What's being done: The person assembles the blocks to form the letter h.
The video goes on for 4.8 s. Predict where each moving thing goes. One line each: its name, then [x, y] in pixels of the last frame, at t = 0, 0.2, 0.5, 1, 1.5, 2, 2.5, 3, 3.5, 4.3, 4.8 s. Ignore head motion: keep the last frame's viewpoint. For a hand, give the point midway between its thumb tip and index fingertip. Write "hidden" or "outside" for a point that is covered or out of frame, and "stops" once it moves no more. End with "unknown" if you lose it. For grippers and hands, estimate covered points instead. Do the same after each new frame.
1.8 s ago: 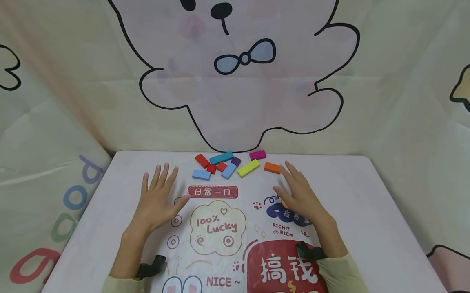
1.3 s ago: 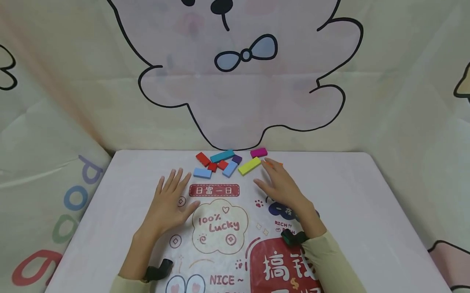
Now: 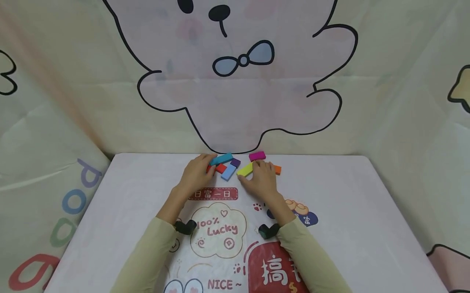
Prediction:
long teal block: [221, 159] [221, 159] [223, 159] [224, 158] [219, 156] [205, 184] [191, 229] [198, 249] [198, 255] [202, 267] [203, 267]
long yellow block: [246, 169] [245, 170] [245, 175] [244, 178] [245, 177] [245, 177] [242, 180] [234, 192] [225, 202] [212, 215] [207, 224]
left hand: [219, 162] [220, 159] [221, 160] [224, 161] [220, 158] [207, 188] [196, 227] [204, 248] [208, 262] [212, 273] [212, 278]
right hand: [249, 170] [248, 172] [247, 176] [247, 178] [248, 178] [248, 178] [244, 180] [235, 192] [224, 203] [213, 219] [207, 229]

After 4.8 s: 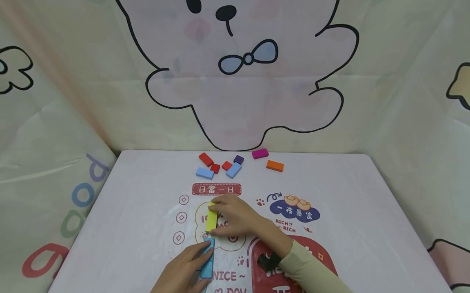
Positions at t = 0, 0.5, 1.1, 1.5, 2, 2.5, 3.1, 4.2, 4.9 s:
left hand: [217, 269] [217, 270] [219, 269] [219, 270] [219, 272] [217, 257] [221, 245] stops
right hand: [212, 222] [211, 225] [210, 227] [210, 229] [209, 228] [213, 218] [225, 188] [235, 171] [235, 171]

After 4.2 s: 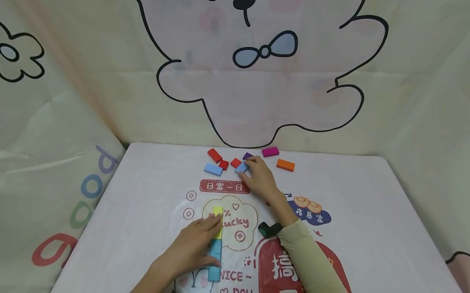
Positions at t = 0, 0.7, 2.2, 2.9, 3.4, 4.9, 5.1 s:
light blue block: [242, 168] [242, 168] [235, 176] [229, 186] [223, 193] [221, 200] [220, 200]
right hand: [244, 169] [244, 169] [236, 177] [229, 187] [223, 194] [221, 201] [221, 201]

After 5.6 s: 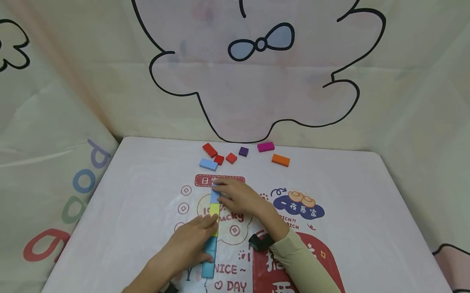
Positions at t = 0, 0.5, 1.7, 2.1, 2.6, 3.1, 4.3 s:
right hand: [215, 196] [215, 202] [214, 189] [213, 181] [204, 175] [203, 173] [207, 175]

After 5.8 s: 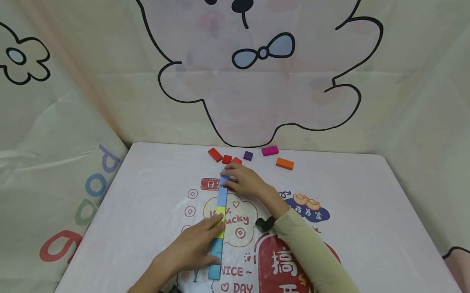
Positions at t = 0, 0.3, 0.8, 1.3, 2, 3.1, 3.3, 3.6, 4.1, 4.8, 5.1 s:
right hand: [225, 180] [224, 182] [224, 183] [223, 183] [224, 184] [250, 172] [263, 169] [279, 165] [285, 167] [286, 172] [285, 172]

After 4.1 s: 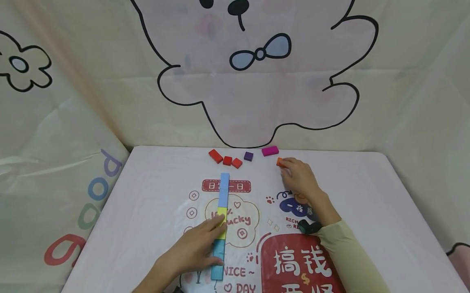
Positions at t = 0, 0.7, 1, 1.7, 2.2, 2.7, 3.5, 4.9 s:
orange block: [281, 163] [283, 165] [282, 168] [282, 172] [281, 171] [281, 176] [279, 195] [273, 222]
right hand: [285, 167] [286, 172] [285, 172] [284, 173] [284, 173] [284, 177] [280, 197] [274, 225]

